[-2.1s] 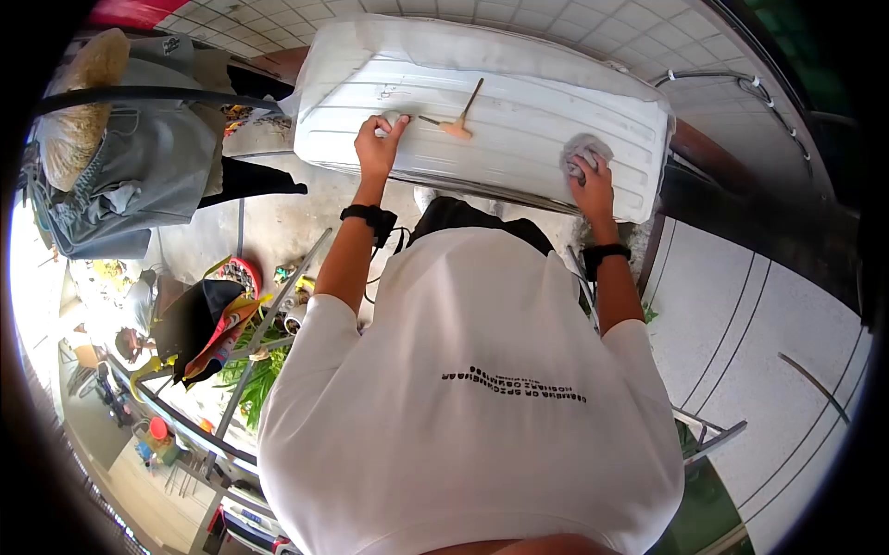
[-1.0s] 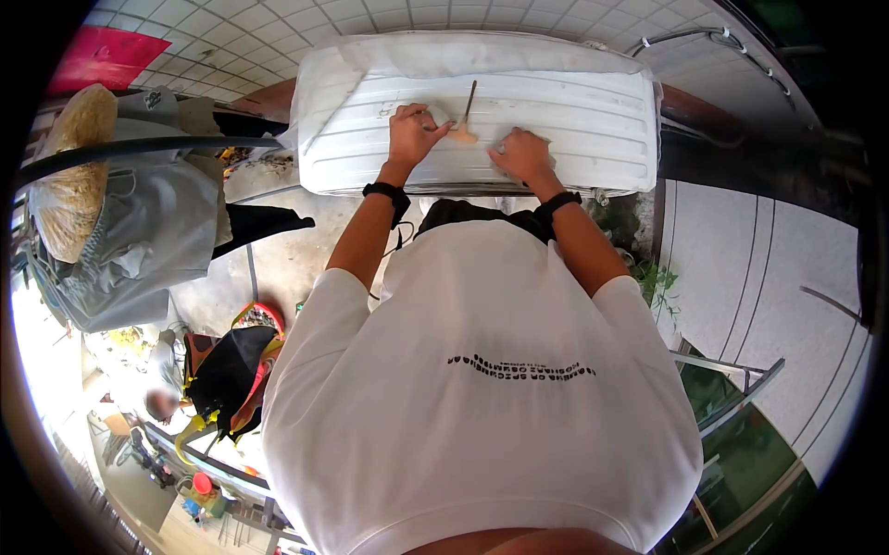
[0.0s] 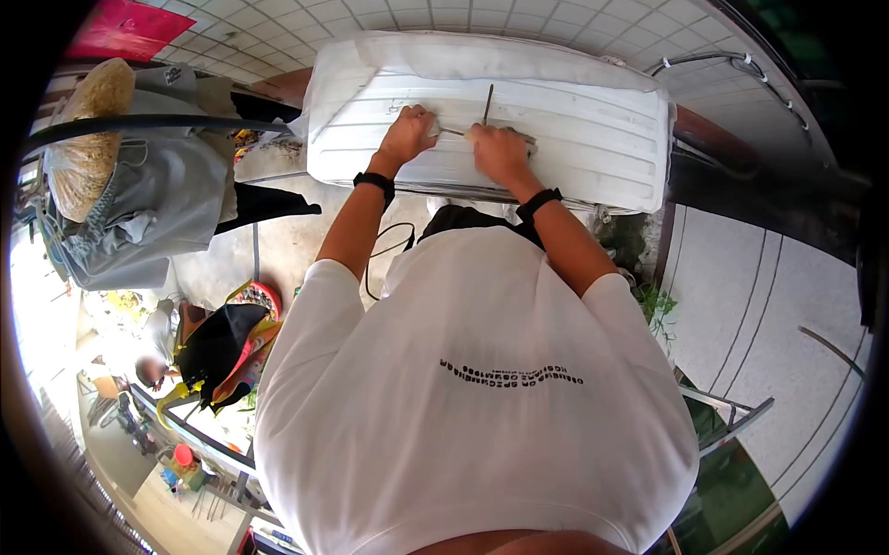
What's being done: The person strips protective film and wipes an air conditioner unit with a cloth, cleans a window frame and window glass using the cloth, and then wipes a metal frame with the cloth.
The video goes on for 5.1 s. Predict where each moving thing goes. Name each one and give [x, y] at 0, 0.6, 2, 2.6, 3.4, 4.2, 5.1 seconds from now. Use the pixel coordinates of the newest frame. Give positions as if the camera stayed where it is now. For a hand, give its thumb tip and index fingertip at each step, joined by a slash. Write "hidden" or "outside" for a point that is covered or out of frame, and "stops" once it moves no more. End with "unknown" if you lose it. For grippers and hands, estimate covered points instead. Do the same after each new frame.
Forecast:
grey cleaning cloth: [522, 140] [518, 143] [567, 128] [530, 112] [599, 121] [639, 122] [654, 117]
T-shaped wrench with orange handle: [482, 129] [467, 122] [453, 124] stops
left hand: [432, 139]/[425, 128] [433, 138]/[444, 94] [442, 134]/[445, 126] [375, 161]/[355, 164] [370, 169]/[374, 183] [370, 168]/[380, 176] [370, 166]/[383, 177]
right hand: [483, 144]/[480, 138] [467, 139]/[464, 133] [571, 138]/[569, 116] [518, 123]/[519, 110] [590, 126]/[590, 113] [626, 122]/[628, 113] [645, 121]/[656, 111]

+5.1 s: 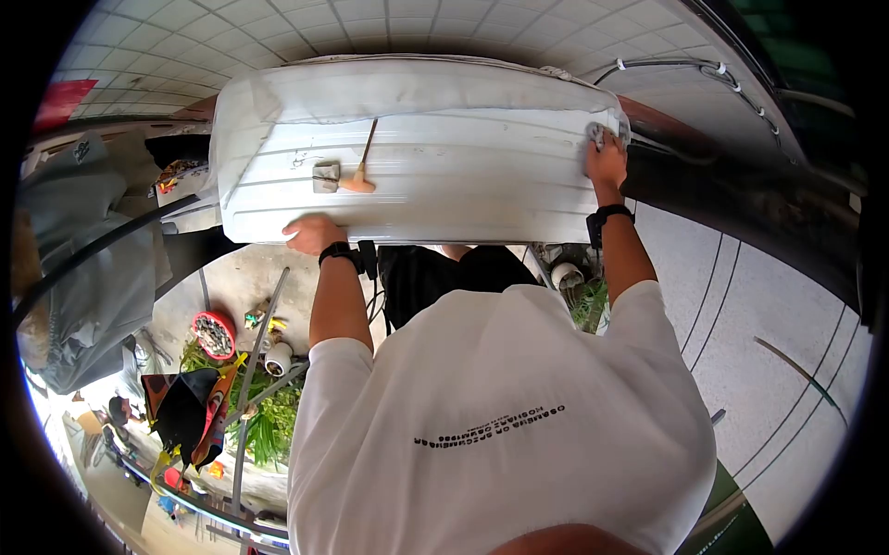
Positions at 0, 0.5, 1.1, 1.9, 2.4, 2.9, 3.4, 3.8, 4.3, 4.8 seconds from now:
grey cleaning cloth: [601, 137] [496, 108] [539, 103] [571, 128] [509, 176] [575, 203] [602, 179] [607, 136] [611, 206] [603, 148]
left hand: [282, 230]/[300, 233] [283, 229]/[301, 233] [283, 227]/[300, 234] [289, 224]/[298, 235] [289, 225]/[301, 234] [291, 235]/[265, 238] [446, 243]/[443, 213] [467, 233]/[447, 205] [461, 229]/[438, 200] [465, 226]/[434, 198]
right hand: [590, 142]/[604, 130] [494, 124]/[497, 102] [523, 108]/[529, 99] [555, 135]/[570, 117] [499, 201]/[503, 172] [558, 209]/[578, 190] [595, 197]/[603, 175] [605, 143]/[606, 126] [612, 219]/[607, 205] [595, 163]/[600, 144]

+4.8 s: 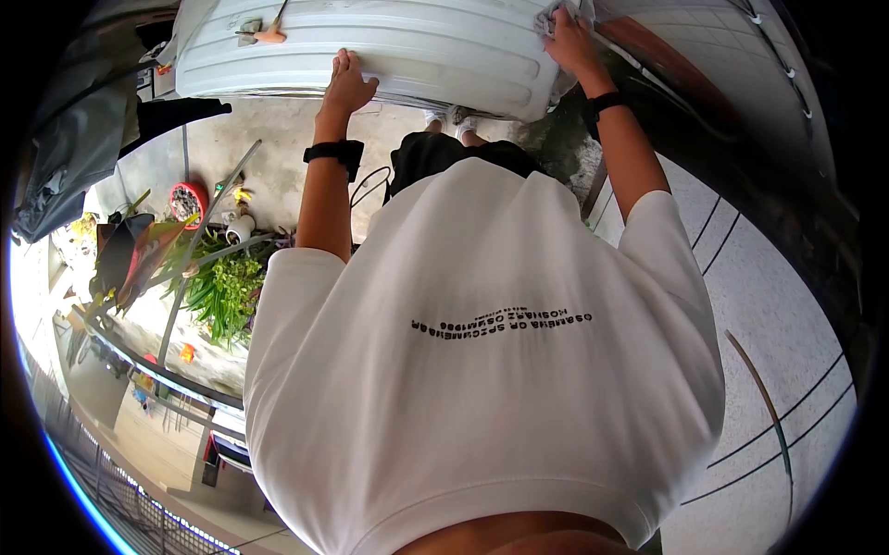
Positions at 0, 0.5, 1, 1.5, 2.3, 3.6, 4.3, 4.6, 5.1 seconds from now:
grey cleaning cloth: [558, 24] [530, 58] [505, 5] outside [551, 41] [497, 52] [366, 19] [415, 1] outside
left hand: [374, 80]/[347, 51] [360, 38]/[351, 19] unknown
right hand: [546, 38]/[554, 18] [526, 79]/[527, 61] [493, 26]/[498, 4] [474, 11]/outside [533, 56]/[541, 37] [501, 25]/[506, 29] outside outside outside

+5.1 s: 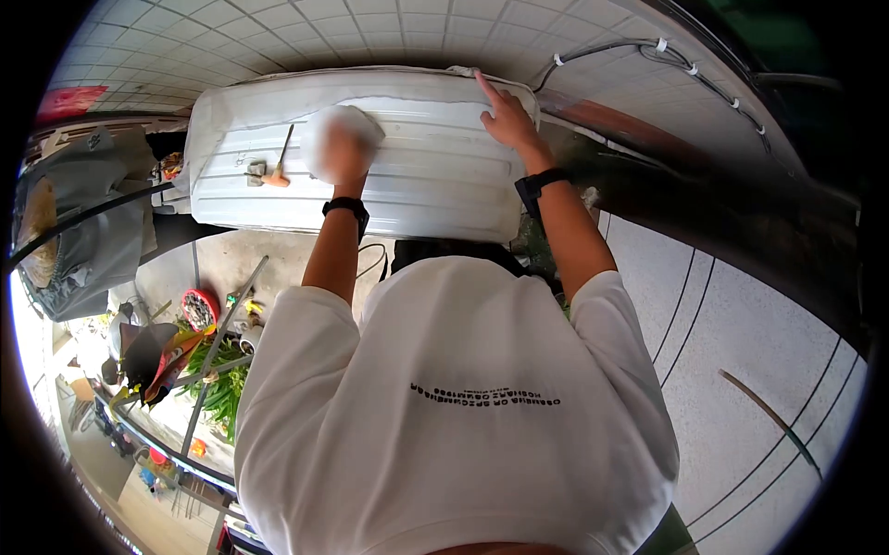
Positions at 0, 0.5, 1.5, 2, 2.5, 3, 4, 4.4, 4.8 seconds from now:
grey cleaning cloth: [349, 139] [463, 158] [483, 220] [528, 249] [631, 270] [660, 290] [754, 194] [752, 114] [743, 104]
left hand: [359, 144]/[342, 119] [475, 162]/[474, 138] [472, 240]/[481, 211] [514, 261]/[518, 248] [613, 290]/[618, 272] [649, 302]/[673, 293] [687, 36]/[689, 17] outside outside
right hand: [486, 114]/[480, 73] [508, 187]/[505, 158] [497, 263]/[501, 244] [520, 274]/[536, 254] [629, 281]/[636, 265] [665, 286]/[665, 272] [765, 197]/[762, 187] [755, 104]/[764, 108] [748, 92]/[754, 94]

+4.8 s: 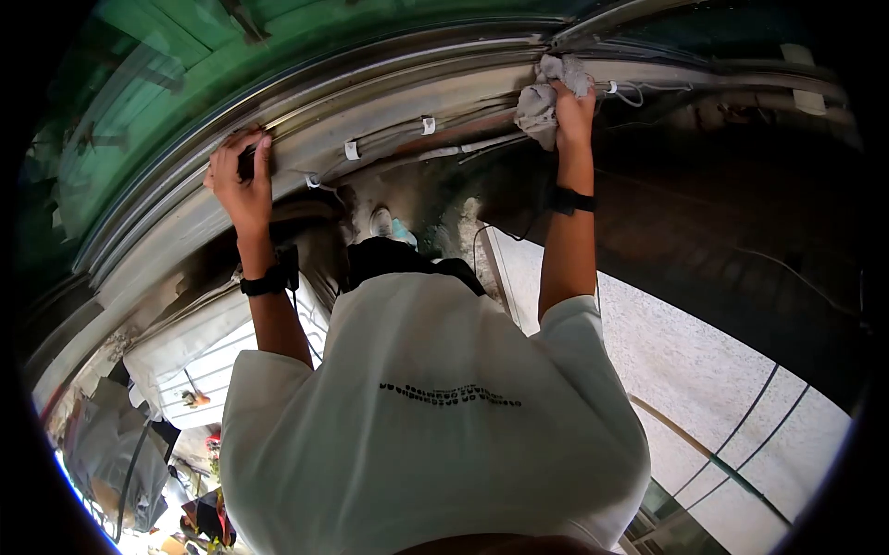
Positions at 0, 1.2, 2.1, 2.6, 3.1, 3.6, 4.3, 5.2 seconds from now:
grey cleaning cloth: [550, 100] [510, 105] [694, 35] [625, 41] [532, 85] [477, 145] [402, 94] [447, 90]
left hand: [268, 139]/[259, 136] [269, 129]/[262, 130] [259, 126]/[256, 125] [216, 121]/[233, 129] [269, 122]/[256, 123] [465, 166]/[473, 116] [391, 109]/[375, 84] [441, 103]/[425, 74]
right hand: [551, 77]/[567, 67] [510, 92]/[527, 71] [694, 37]/[716, 24] [614, 46]/[633, 30] [532, 88]/[534, 65] [594, 178]/[589, 142] [780, 310]/[775, 302] [703, 130]/[693, 130]

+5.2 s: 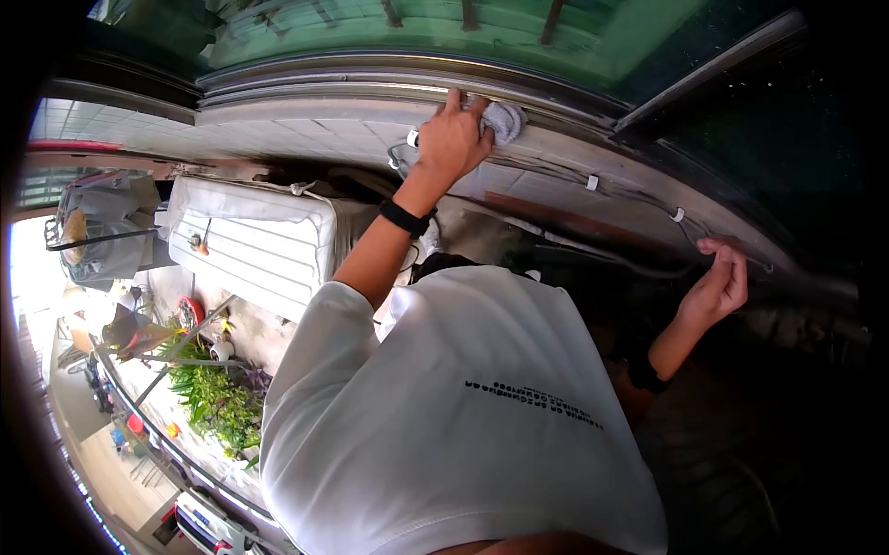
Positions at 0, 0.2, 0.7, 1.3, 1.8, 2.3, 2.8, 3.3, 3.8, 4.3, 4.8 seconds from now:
grey cleaning cloth: [497, 123] [402, 106] [519, 121] [337, 93] [416, 90] [207, 121] [329, 85] [166, 115] [292, 87] [229, 79] [181, 99]
left hand: [487, 130]/[485, 102] [394, 114]/[387, 89] [511, 151]/[518, 111] [330, 108]/[320, 90] [405, 101]/[400, 84] [204, 121]/[201, 128] [322, 93]/[313, 80] [167, 112]/[162, 126] [293, 100]/[283, 96] [237, 82]/[227, 86] [191, 95]/[184, 108]
right hand: [723, 249]/[711, 246] [688, 231]/[680, 231] [749, 124]/[789, 123] [716, 15]/[820, 73] [721, 17]/[816, 70] [737, 34]/[821, 89] [749, 47]/[824, 111] [757, 55]/[825, 116] [752, 49]/[821, 106] [740, 39]/[812, 95] [732, 27]/[813, 84]

